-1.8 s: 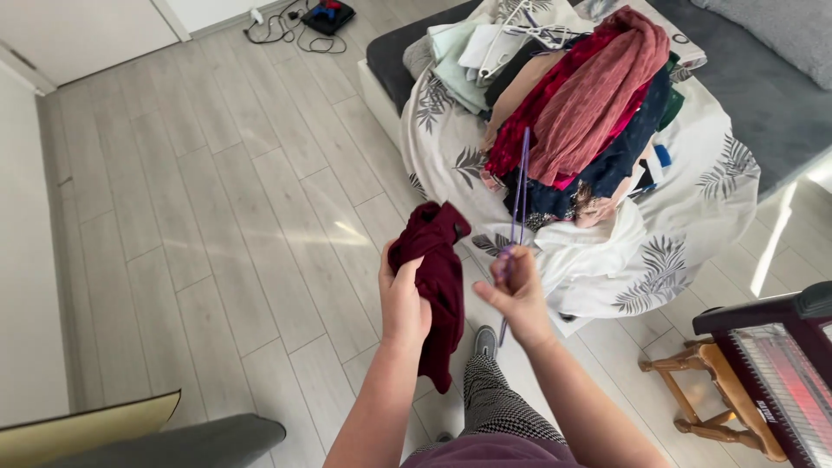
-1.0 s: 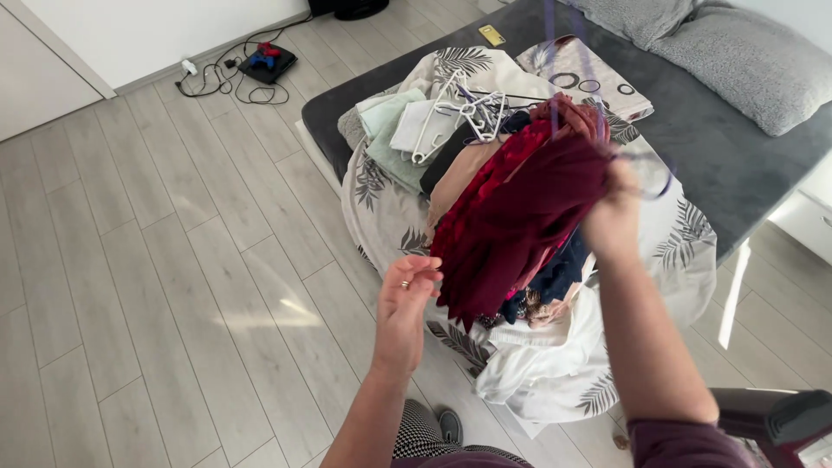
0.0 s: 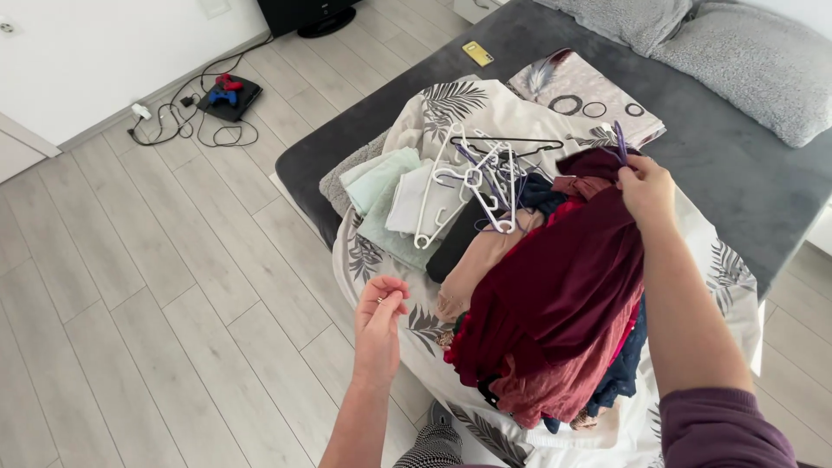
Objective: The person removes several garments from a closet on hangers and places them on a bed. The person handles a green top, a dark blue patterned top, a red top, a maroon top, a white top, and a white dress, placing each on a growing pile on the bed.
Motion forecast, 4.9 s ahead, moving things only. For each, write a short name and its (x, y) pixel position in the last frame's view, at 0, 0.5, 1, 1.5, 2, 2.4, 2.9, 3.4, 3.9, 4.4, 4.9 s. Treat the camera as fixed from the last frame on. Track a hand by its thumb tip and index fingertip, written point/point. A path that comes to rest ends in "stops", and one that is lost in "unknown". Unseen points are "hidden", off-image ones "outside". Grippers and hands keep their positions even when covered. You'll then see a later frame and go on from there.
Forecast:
maroon top: (562, 270) (577, 247) (557, 246) (534, 215) (445, 243) (378, 202) (454, 230) (577, 257) (557, 271) (566, 316) (566, 316)
purple wire hanger: (621, 149) (691, 140) (658, 170) (636, 176) (545, 163) (500, 193) (506, 182) (506, 182) hidden hidden hidden
left hand: (397, 294)/(399, 286) (375, 277)/(378, 269) (423, 276)/(426, 267) (548, 212)/(537, 206) (435, 213)/(437, 193) (381, 219)/(384, 201) (477, 226)/(478, 223) (495, 294)/(496, 278) (374, 412)/(377, 399) outside outside
right hand: (628, 176)/(620, 162) (699, 160)/(697, 133) (680, 163)/(662, 145) (680, 163)/(678, 156) (564, 163)/(561, 150) (496, 209)/(490, 189) (483, 275)/(501, 202) (660, 200)/(683, 177) (569, 255)/(574, 236) (427, 402)/(416, 400) outside

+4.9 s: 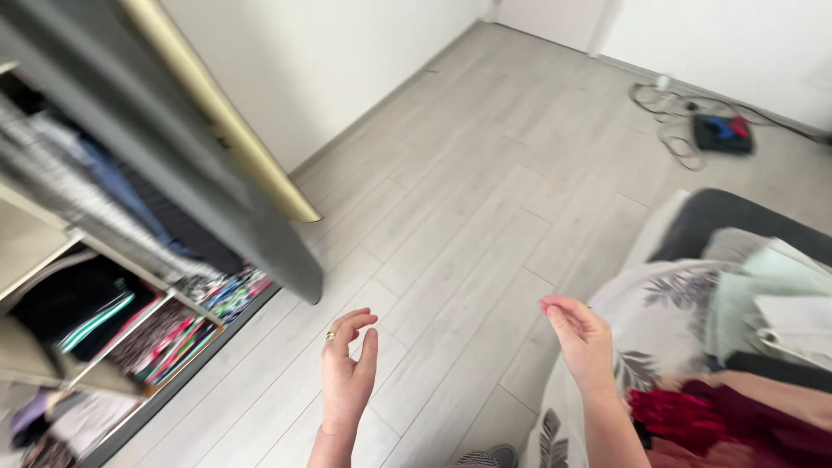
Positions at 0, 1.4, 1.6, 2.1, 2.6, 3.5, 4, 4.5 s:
left hand: (370, 333)/(377, 322) outside outside outside outside outside outside outside
right hand: (551, 311)/(545, 304) (60, 408)/(51, 409) (4, 394)/outside outside outside outside outside outside

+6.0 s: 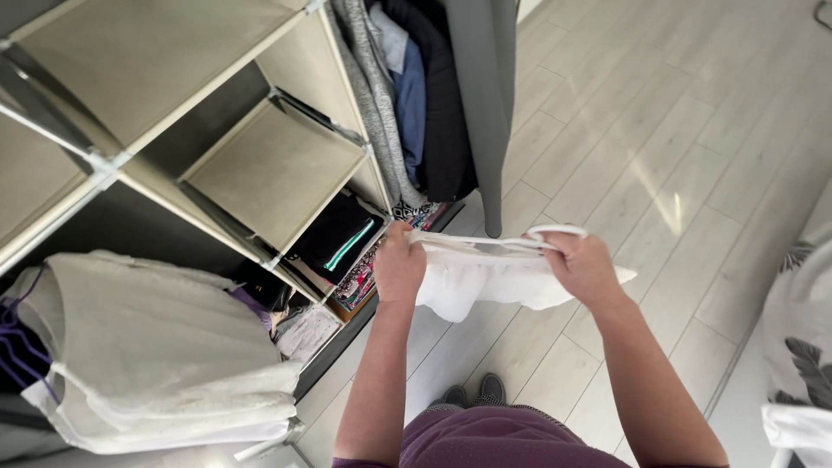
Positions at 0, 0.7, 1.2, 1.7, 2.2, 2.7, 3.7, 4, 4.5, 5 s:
white ruffled top: (487, 279) (570, 329) (614, 363) (794, 388) outside outside outside outside outside outside
white plastic hanger: (507, 242) (641, 225) (828, 250) outside outside outside outside outside outside outside
left hand: (414, 249)/(412, 235) (527, 287)/(547, 269) (634, 350)/(629, 347) (805, 408)/(800, 389) outside outside outside outside outside outside
right hand: (546, 248)/(536, 241) (659, 261)/(644, 243) outside/(794, 277) outside outside outside outside outside outside outside

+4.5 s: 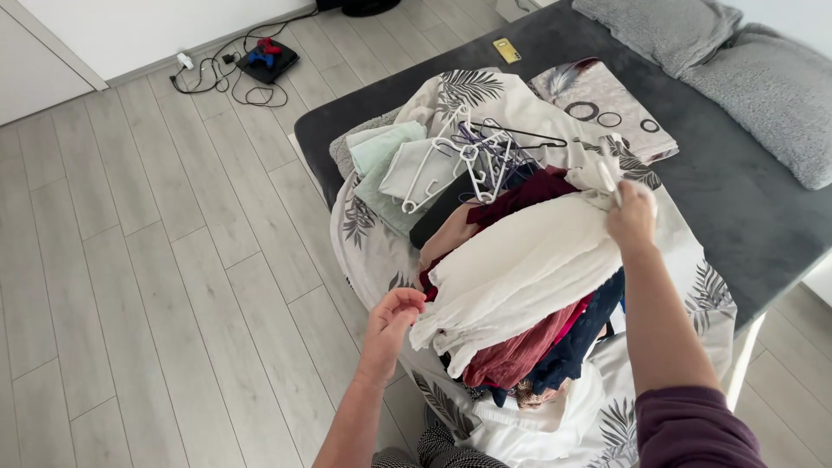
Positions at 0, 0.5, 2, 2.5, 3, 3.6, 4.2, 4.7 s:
white plastic hanger: (611, 175) (634, 127) (469, 153) (469, 153) hidden hidden hidden hidden
left hand: (412, 312)/(425, 302) (404, 286)/(415, 278) (301, 287)/(308, 270) (284, 347)/(266, 320) outside/(171, 460) outside outside outside
right hand: (617, 195)/(615, 190) (628, 163)/(632, 126) (440, 195)/(446, 172) (385, 295)/(379, 257) (326, 365)/(302, 330) outside outside outside

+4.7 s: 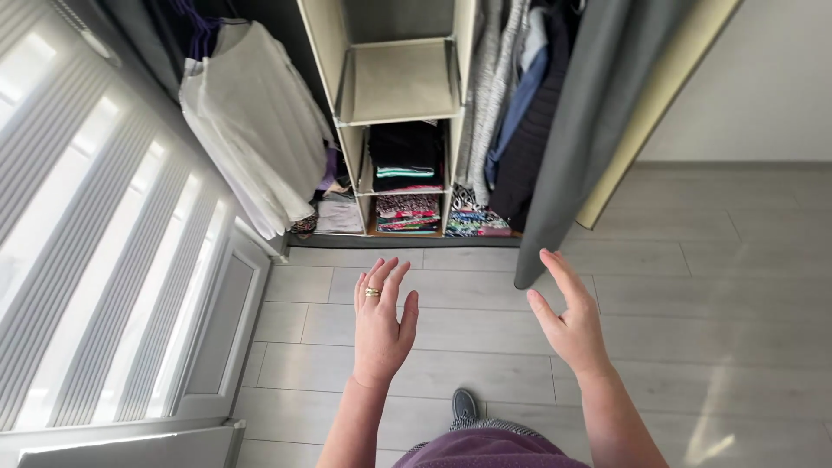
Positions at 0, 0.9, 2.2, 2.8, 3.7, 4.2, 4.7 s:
white V-neck blouse: (260, 124) (260, 124) (261, 119) (258, 113) (284, 107) (310, 127) (335, 167)
purple wire hanger: hidden hidden (229, 48) (241, 43) (254, 48) (298, 54) (311, 106)
left hand: (415, 293)/(409, 264) (297, 239)/(289, 220) (167, 150)/(174, 144) (171, 128)/(178, 123) (170, 129)/(177, 123) (193, 127)/(200, 122) (262, 139)/(255, 120)
right hand: (530, 292)/(543, 255) (390, 195)/(387, 168) (219, 74)/(236, 74) (239, 72)/(238, 65) (266, 69)/(266, 69) (318, 70)/(312, 71) (325, 92)/(319, 98)

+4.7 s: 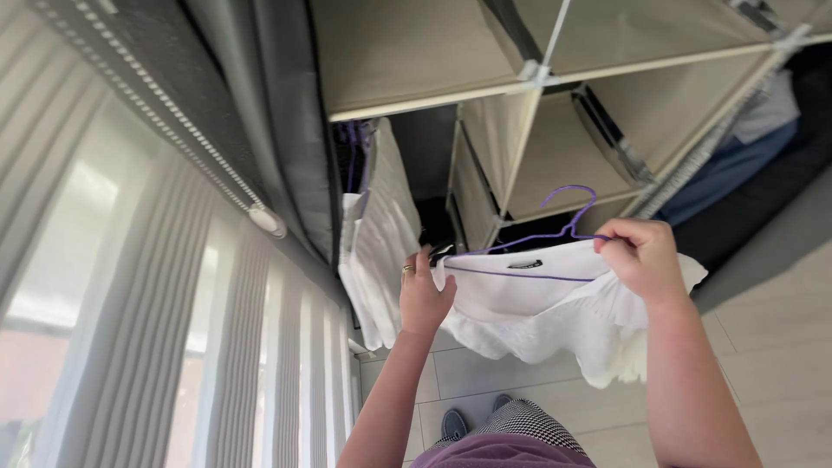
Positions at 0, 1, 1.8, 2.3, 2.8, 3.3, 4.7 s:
white V-neck blouse: (559, 306) (728, 451) outside outside outside hidden hidden
purple wire hanger: (553, 250) (808, 321) outside outside outside hidden hidden
left hand: (449, 282)/(433, 257) (727, 462)/(736, 425) outside outside outside outside outside
right hand: (606, 243)/(598, 251) outside outside outside outside unknown

